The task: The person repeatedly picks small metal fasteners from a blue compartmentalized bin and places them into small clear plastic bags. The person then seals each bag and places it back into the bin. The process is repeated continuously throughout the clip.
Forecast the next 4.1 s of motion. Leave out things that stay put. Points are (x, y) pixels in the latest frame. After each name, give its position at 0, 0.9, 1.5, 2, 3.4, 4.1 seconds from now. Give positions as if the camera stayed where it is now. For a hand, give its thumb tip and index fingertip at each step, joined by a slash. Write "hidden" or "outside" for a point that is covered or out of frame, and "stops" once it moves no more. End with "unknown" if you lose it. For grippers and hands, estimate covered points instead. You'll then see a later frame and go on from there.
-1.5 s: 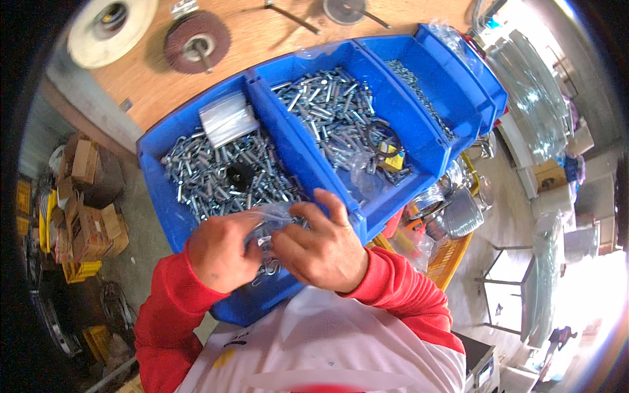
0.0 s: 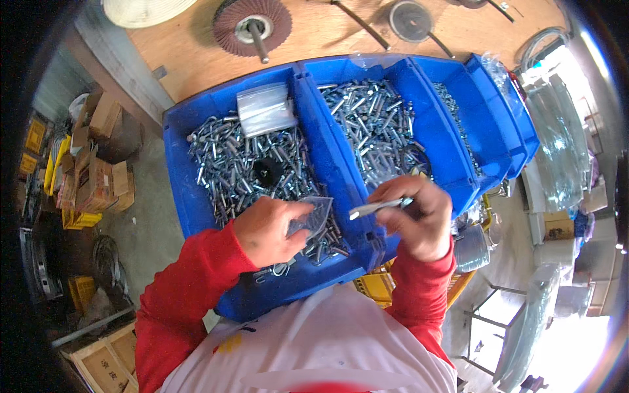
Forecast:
small clear zip bag: (311, 218) (299, 212) (300, 212) (294, 211) (267, 214) (275, 214)
left hand: (304, 233)/(308, 215) (295, 225)/(303, 195) (295, 224)/(302, 195) (284, 224)/(300, 190) (243, 220)/(261, 192) (250, 217)/(267, 189)
right hand: (376, 205)/(378, 191) (357, 152)/(362, 149) (364, 148)/(366, 143) (313, 219)/(311, 202) (452, 160)/(448, 160) (493, 168)/(478, 154)

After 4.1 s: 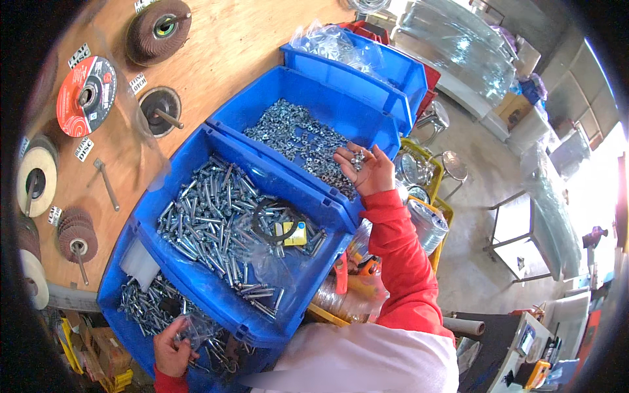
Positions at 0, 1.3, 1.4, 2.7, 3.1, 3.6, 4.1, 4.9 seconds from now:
small clear zip bag: (200, 331) (206, 335) (205, 335) (206, 340) (200, 344) (200, 347) (188, 366) (209, 358)
bunch of small metal nuts: (358, 160) (211, 336) (207, 338) hidden hidden hidden hidden hidden
left hand: (184, 344)/(182, 318) (206, 345)/(201, 319) (206, 345)/(201, 319) (210, 346)/(204, 320) (196, 361)/(190, 356) (183, 351)/(182, 341) (176, 367)/(166, 352) (200, 358)/(195, 359)
right hand: (374, 143)/(348, 143) (199, 337)/(194, 326) (196, 339)/(189, 326) (211, 333)/(195, 327) (221, 334)/(213, 332) (216, 330)/(205, 318) (204, 354)/(202, 350) (212, 348)/(216, 345)

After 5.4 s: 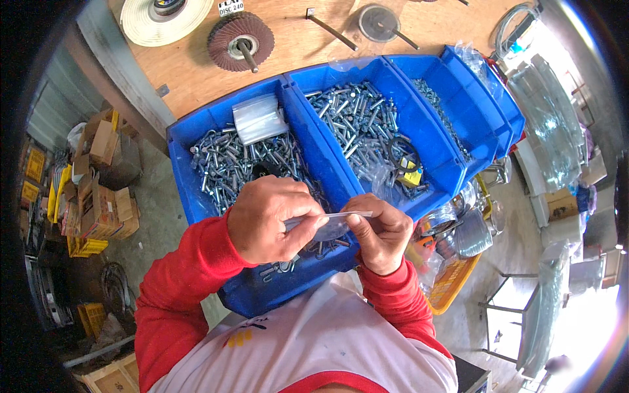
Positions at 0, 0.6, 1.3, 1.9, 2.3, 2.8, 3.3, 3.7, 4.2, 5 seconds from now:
small clear zip bag: (329, 225) (345, 217) (341, 220) (335, 226) (340, 229) (337, 234) (329, 233) (339, 238) (470, 122) hidden
left hand: (317, 219)/(314, 219) (307, 203)/(303, 205) (309, 215)/(302, 216) (313, 219)/(310, 218) (319, 219)/(316, 220) (325, 228)/(321, 225) (319, 228)/(314, 229) (296, 232)/(284, 233) (286, 185)/(285, 191) (255, 145)/(250, 143)
right hand: (346, 216)/(350, 216) (379, 210)/(381, 211) (381, 216)/(384, 218) (373, 220)/(376, 222) (366, 223)/(371, 224) (358, 227)/(365, 227) (356, 223)/(362, 225) (364, 239)/(368, 227) (490, 109)/(485, 108) (320, 240)/(323, 233)

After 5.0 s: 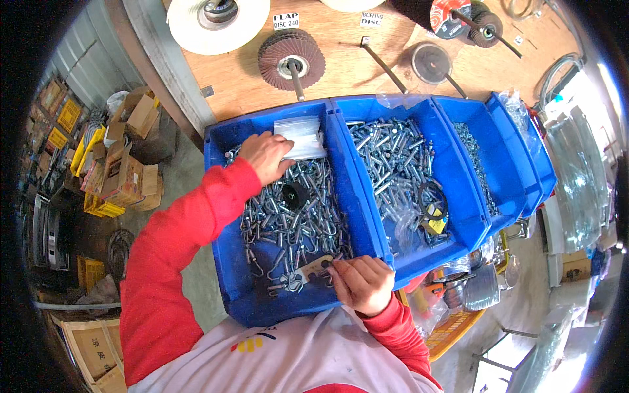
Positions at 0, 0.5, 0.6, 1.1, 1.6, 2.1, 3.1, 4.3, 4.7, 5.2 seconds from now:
small clear zip bag: (298, 143) (299, 279) (300, 284) (319, 264) (298, 244) (292, 248) (305, 189) (299, 252) (301, 259) (314, 257)
left hand: (290, 163)/(286, 159) (326, 244)/(299, 247) (316, 255)/(299, 263) (297, 273)/(307, 264) (298, 278)/(292, 278) (277, 234)/(273, 237) (281, 190)/(296, 180) (296, 261)/(311, 240) (296, 272)/(304, 247) (300, 264)/(319, 241)
right hand: (333, 271)/(338, 265) (318, 266)/(341, 234) (329, 253)/(333, 242) (349, 239)/(344, 243) (307, 274)/(316, 269) (313, 261)/(318, 268) (300, 280)/(291, 270) (296, 257)/(301, 239) (305, 275)/(313, 251) (340, 264)/(342, 252)

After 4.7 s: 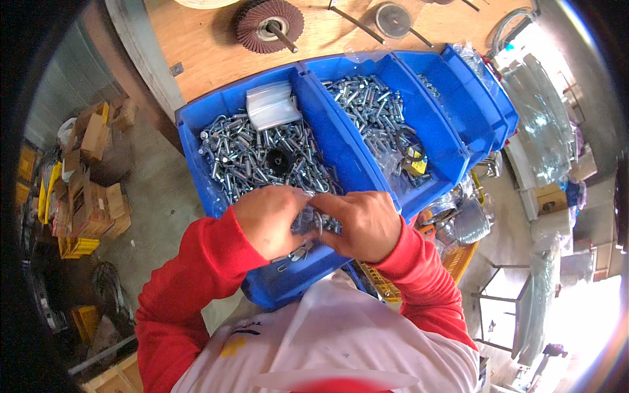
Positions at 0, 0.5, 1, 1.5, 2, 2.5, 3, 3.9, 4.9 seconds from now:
small clear zip bag: (308, 220) (320, 214) (333, 209) (335, 206) (332, 211) (333, 207) (320, 203) (308, 203) hidden
bunch of straight metal bolts: hidden hidden hidden (395, 132) (348, 214) (325, 208) hidden hidden hidden
left hand: (305, 235)/(307, 207) (309, 224)/(322, 196) (321, 219)/(334, 200) (324, 214)/(336, 189) (340, 216)/(346, 194) (335, 222)/(337, 191) (314, 222)/(315, 187) (300, 216)/(297, 182) (293, 201)/(299, 172)
right hand: (318, 233)/(320, 206) (352, 210)/(352, 197) (359, 147)/(350, 136) (390, 139)/(386, 128) (347, 208)/(335, 190) (334, 216)/(333, 176) (464, 114)/(459, 113) (448, 135)/(443, 139) (423, 145)/(422, 144)

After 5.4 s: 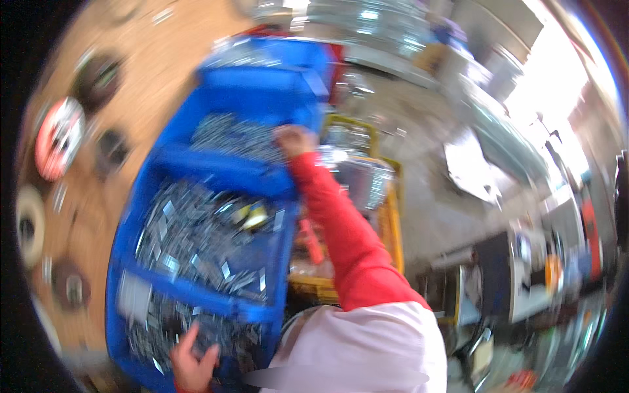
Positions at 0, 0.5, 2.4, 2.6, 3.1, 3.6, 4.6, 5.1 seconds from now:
small clear zip bag: hidden (222, 332) (212, 347) (205, 352) (211, 351) (215, 357) (209, 349) (226, 366)
left hand: (217, 347)/(199, 325) (235, 343)/(215, 322) (195, 361)/(197, 354) (191, 370)/(174, 356) (214, 351)/(210, 351) (211, 356)/(208, 358) (192, 360)/(192, 355) (192, 368)/(196, 363)
right hand: (276, 132)/(277, 130) (206, 342)/(194, 331) (216, 326)/(215, 321) (215, 327)/(204, 318) (213, 345)/(205, 336) (216, 349)/(217, 344) (218, 334)/(217, 329) (247, 352)/(249, 350)

